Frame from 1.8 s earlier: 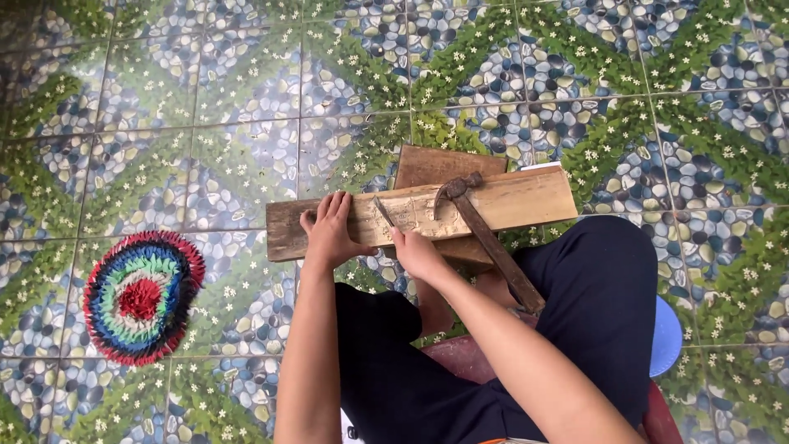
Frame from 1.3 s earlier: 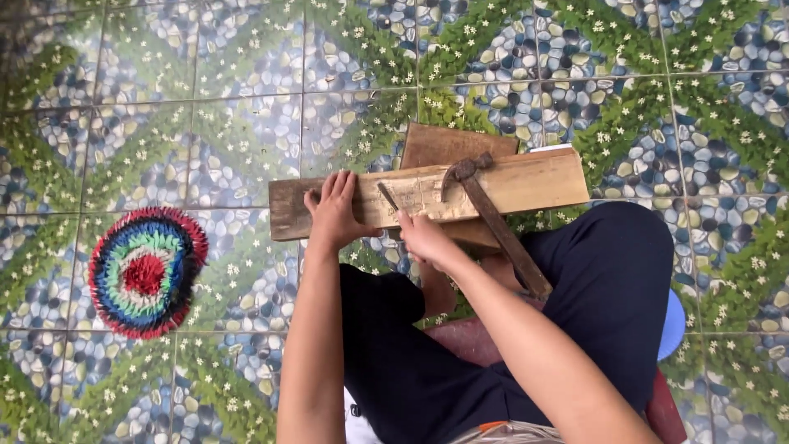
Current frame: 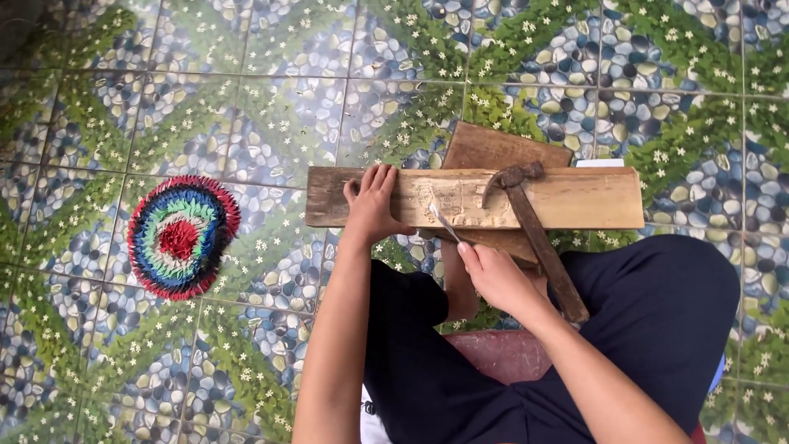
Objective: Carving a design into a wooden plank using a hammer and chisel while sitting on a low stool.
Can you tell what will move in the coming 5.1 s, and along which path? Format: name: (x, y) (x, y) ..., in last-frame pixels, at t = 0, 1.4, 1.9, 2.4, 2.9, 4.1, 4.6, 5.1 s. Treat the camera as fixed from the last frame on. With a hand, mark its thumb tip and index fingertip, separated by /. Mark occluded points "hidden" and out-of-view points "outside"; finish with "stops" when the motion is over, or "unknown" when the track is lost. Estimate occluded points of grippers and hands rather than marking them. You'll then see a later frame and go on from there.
right hand: (463, 246)/(470, 274) (453, 245)/(464, 266) (456, 241)/(453, 269) (456, 247)/(453, 278) (457, 246)/(455, 277) stops

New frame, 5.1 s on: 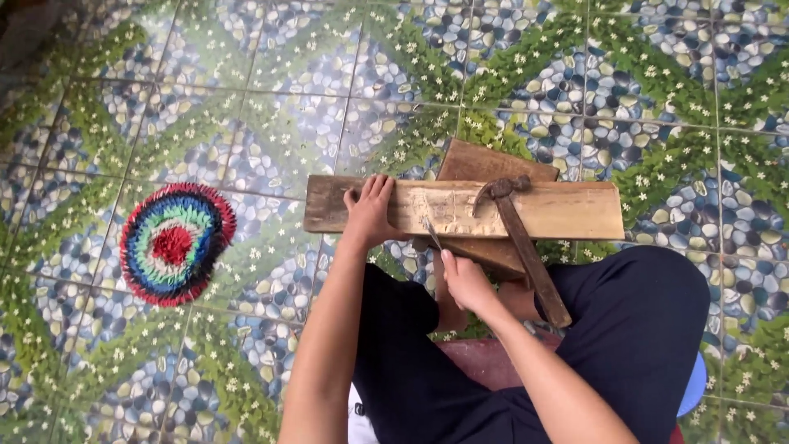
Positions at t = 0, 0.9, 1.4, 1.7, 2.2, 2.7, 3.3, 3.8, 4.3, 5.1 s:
metal chisel with orange handle: (440, 249) (445, 245) (444, 240) (438, 232) (438, 242) (442, 239) (446, 238) (442, 241) (447, 238) (439, 246)
right hand: (450, 256)/(449, 288) (449, 250)/(454, 278) (449, 238)/(447, 267) (435, 240)/(449, 258) (442, 240)/(443, 269) (447, 247)/(458, 274) (443, 248)/(463, 264) (444, 248)/(458, 273) (453, 236)/(459, 266) (442, 253)/(453, 279)

